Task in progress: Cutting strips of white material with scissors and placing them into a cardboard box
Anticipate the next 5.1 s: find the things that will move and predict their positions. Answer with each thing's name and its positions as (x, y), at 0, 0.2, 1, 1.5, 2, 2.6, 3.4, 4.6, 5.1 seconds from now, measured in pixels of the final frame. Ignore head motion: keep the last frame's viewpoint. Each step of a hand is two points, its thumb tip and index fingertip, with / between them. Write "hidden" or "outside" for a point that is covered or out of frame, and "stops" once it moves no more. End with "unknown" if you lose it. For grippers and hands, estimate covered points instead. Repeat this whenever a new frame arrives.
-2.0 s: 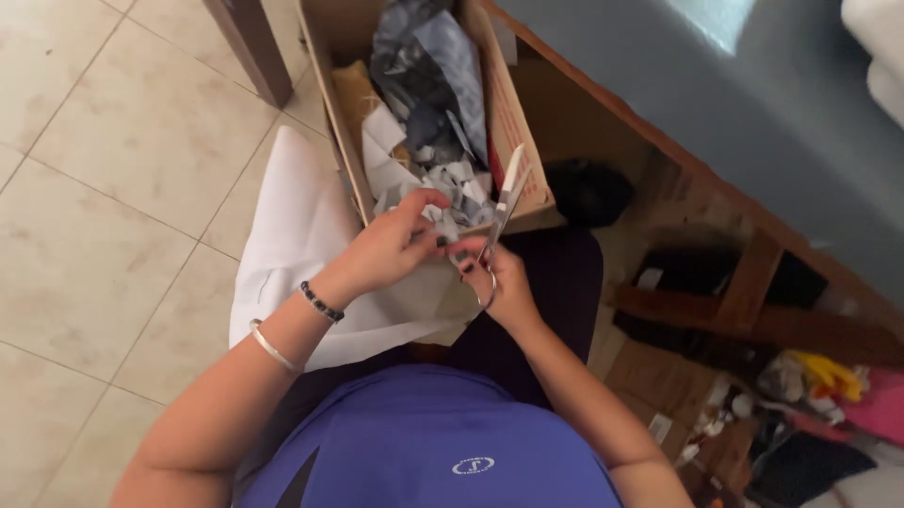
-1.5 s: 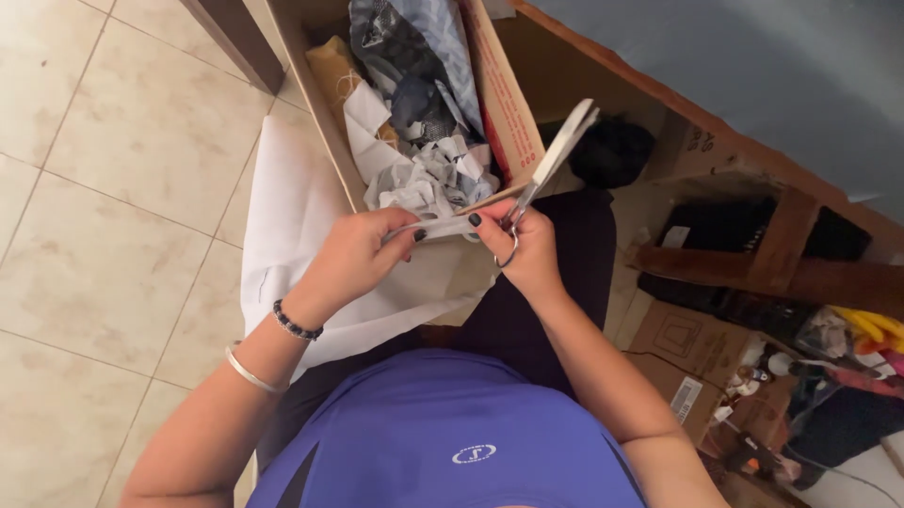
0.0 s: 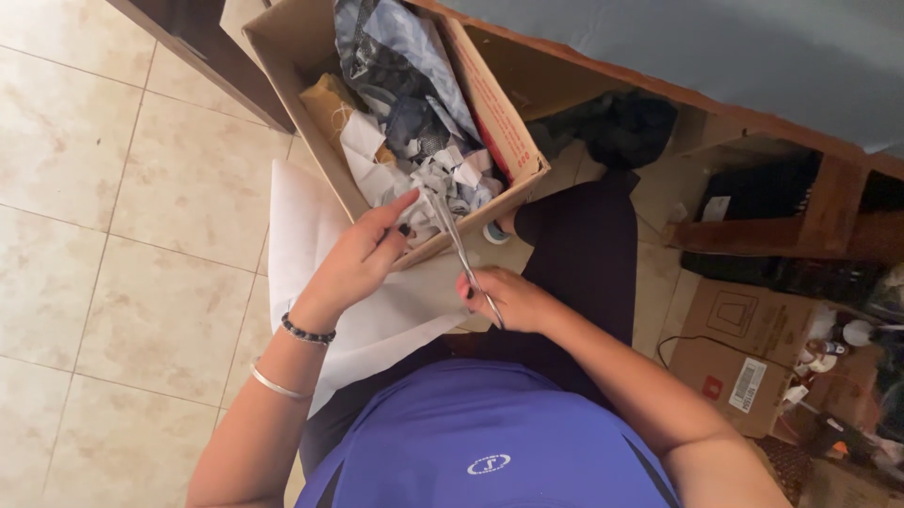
metal scissors: (460, 257) (457, 283) (445, 267) (459, 253) (449, 266) (447, 274) (506, 222) (518, 257) (474, 59)
short white fabric strip: (420, 207) (413, 227) (408, 230) (408, 222) (412, 229) (411, 230) hidden hidden hidden
long white fabric strip: (366, 152) (366, 152) (366, 152) (366, 152) (366, 152) (366, 152) (346, 118) hidden hidden
left hand: (403, 235)/(416, 210) (411, 246)/(404, 181) (411, 239)/(413, 234) (390, 232)/(406, 212) (419, 242)/(399, 215) (422, 238)/(419, 241) (380, 155)/(388, 160) unknown
right hand: (458, 287)/(468, 297) (446, 320)/(468, 318) (441, 304)/(458, 308) (453, 284)/(462, 294) (446, 306)/(464, 315) (442, 306)/(459, 319) (508, 259)/(489, 276) (479, 303)/(473, 271) (387, 162)/(400, 129)

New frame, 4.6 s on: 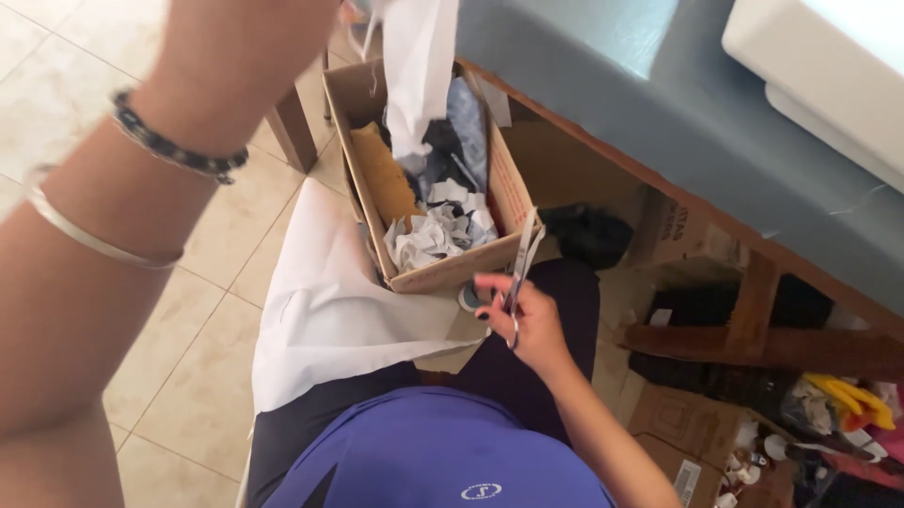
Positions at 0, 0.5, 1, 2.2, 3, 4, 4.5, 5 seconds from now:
metal scissors: (518, 274) (527, 110) (459, 300) (466, 275) (471, 286) (475, 266) (481, 260) (474, 277)
long white fabric strip: hidden hidden (264, 335) (308, 292) (311, 294) (307, 297) stops
right hand: (479, 309)/(479, 280) (447, 166)/(463, 145) (443, 314)/(445, 298) (451, 302)/(459, 316) (462, 309)/(456, 319) (466, 289)/(462, 309) (468, 291)/(472, 307) (464, 306)/(470, 319)

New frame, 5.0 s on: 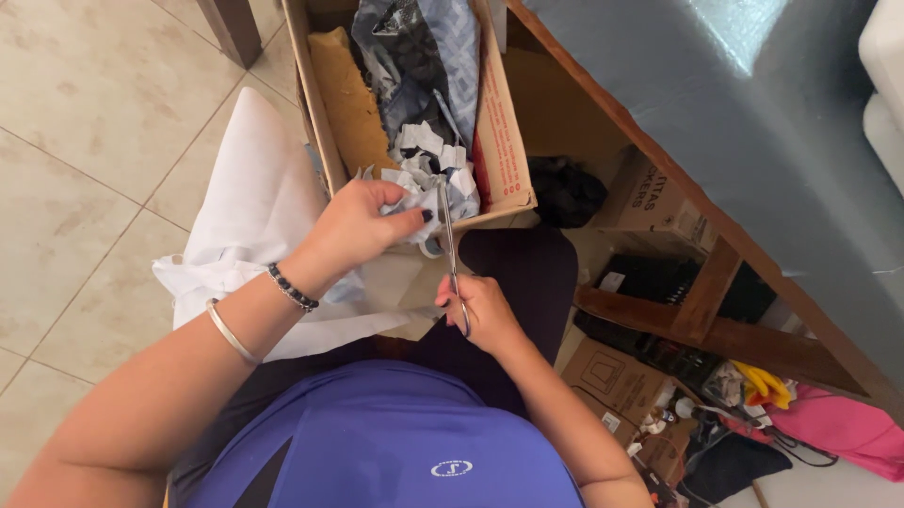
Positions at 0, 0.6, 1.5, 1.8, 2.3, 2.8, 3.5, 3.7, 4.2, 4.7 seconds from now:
metal scissors: (452, 258) (445, 273) (449, 254) (454, 247) (458, 244) (473, 239) (525, 240) (480, 261) (445, 260) (437, 257)
long white fabric strip: (233, 278) (237, 279) (233, 277) (232, 277) (230, 278) (238, 278) (255, 272) (243, 274) stops
pale blue fabric scrap: (420, 214) (433, 222) (421, 208) (425, 228) (427, 227) (439, 239) (451, 254) (431, 214) (420, 223) (429, 233)
left hand: (424, 218)/(419, 219) (429, 228)/(423, 230) (420, 214)/(424, 214) (426, 227)/(428, 222) (420, 225)/(423, 227) (427, 235)/(431, 226) (430, 253)/(432, 263) (414, 218)/(417, 220) (430, 225)/(433, 223) (426, 228)/(428, 224)
right hand: (437, 294)/(442, 304) (428, 305)/(435, 304) (437, 286)/(441, 302) (441, 281)/(444, 288) (444, 273)/(442, 278) (452, 274)/(441, 272) (466, 260)/(467, 252) (456, 294)/(451, 291) (427, 298)/(431, 307) (423, 290)/(425, 297)

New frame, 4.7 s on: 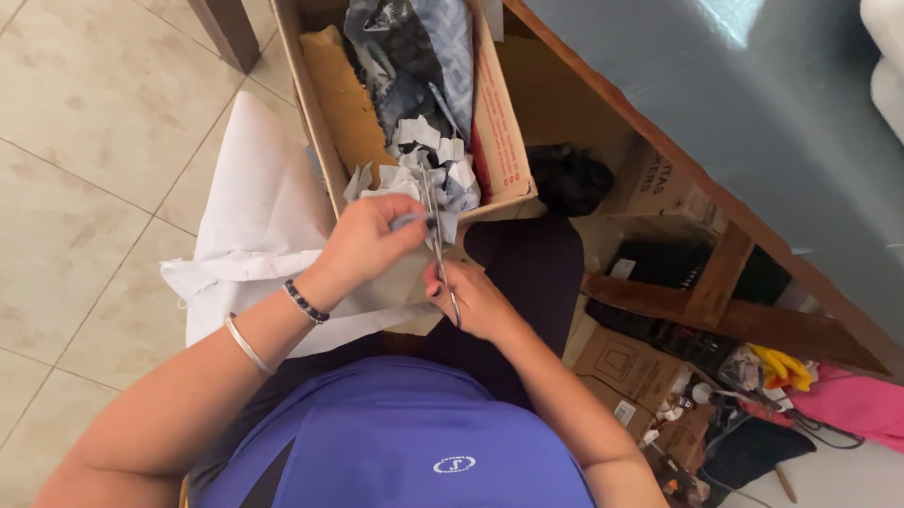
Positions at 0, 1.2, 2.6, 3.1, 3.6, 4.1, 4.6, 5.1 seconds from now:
metal scissors: (438, 248) (445, 277) (488, 228) (463, 172) (500, 213) (471, 264) (441, 255) (433, 251)
long white fabric strip: (249, 270) (260, 270) (257, 268) (245, 268) (253, 263) (232, 265) (234, 260) (231, 255)
pale blue fabric scrap: (428, 224) (441, 226) (426, 217) (404, 229) (438, 243) (422, 215) (421, 221) (408, 228)
left hand: (425, 219)/(427, 215) (430, 229)/(429, 227) (418, 229)/(436, 207) (397, 232)/(402, 228) (424, 251)/(426, 240) (400, 221)/(406, 220) (420, 228)/(423, 223) (416, 234)/(419, 227)
right hand: (425, 282)/(428, 289) (430, 305)/(434, 307) (445, 246)/(461, 215) (453, 197)/(463, 188) (448, 244)/(457, 236) (452, 278)/(450, 289) (424, 296)/(431, 298) (421, 288)/(429, 293)

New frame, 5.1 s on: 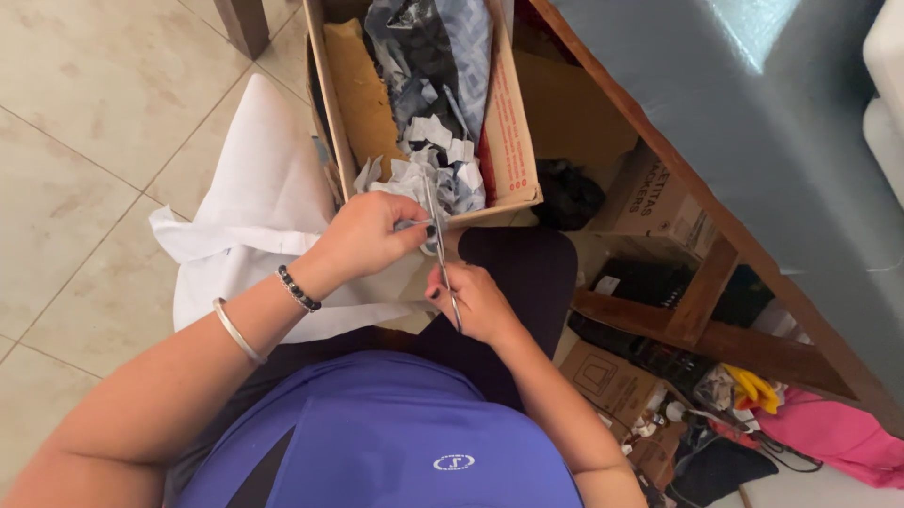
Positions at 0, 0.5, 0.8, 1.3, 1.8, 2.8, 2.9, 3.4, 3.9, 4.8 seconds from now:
metal scissors: (441, 251) (481, 226) (551, 220) (570, 243) (637, 260) (454, 271) (455, 261) (448, 255) (456, 245) (441, 257)
long white fabric strip: (243, 237) (262, 245) (273, 260) (271, 276) (263, 264) (259, 248) (259, 246) stops
pale blue fabric scrap: (420, 226) (463, 225) (470, 248) (484, 264) (544, 242) (451, 212) (450, 211) (427, 211) stops
left hand: (428, 232)/(430, 226) (468, 222)/(482, 219) (458, 263)/(478, 218) (456, 301)/(456, 265) (408, 280)/(421, 271) (423, 226)/(417, 223) (427, 230)/(417, 227) (425, 215)/(425, 208) (415, 209)/(416, 204) (420, 212)/(420, 211)
right hand: (427, 286)/(432, 292) (448, 265)/(449, 251) (463, 238)/(469, 237) (489, 254)/(500, 259) (550, 247)/(559, 255) (438, 311)/(433, 297) (433, 302)/(436, 297) (431, 299)/(437, 305) (442, 280)/(443, 288) (425, 293)/(433, 293)

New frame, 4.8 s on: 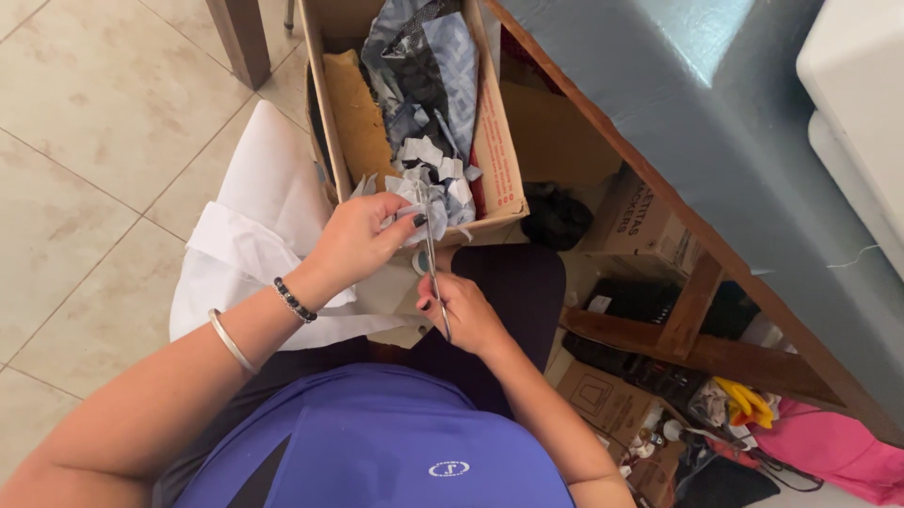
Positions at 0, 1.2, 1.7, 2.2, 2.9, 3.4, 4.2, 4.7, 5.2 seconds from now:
metal scissors: (432, 264) (492, 229) (427, 265) (428, 254) (478, 229) (536, 242) (400, 270) (386, 270) (359, 284)
long white fabric strip: (254, 247) (257, 242) (255, 246) (255, 242) (293, 251) (331, 259) (270, 273) (278, 281) (279, 288)
pale blue fabric scrap: (421, 217) (431, 251) (424, 208) (427, 225) hidden hidden hidden hidden hidden
left hand: (412, 220)/(412, 220) (426, 254)/(423, 236) (410, 205)/(411, 208) (414, 225)/(415, 227) (435, 244)/(456, 196) (410, 263)/(417, 253) (251, 275)/(258, 254) (254, 277)/(269, 274) (245, 299)/(241, 302)
right hand: (417, 298)/(425, 300) (438, 254)/(441, 246) (413, 302)/(414, 292) (415, 286)/(418, 293) (420, 253)/(422, 250) (465, 259)/(472, 262) (377, 301)/(384, 288) (368, 286)/(373, 258) (361, 293)/(370, 293)

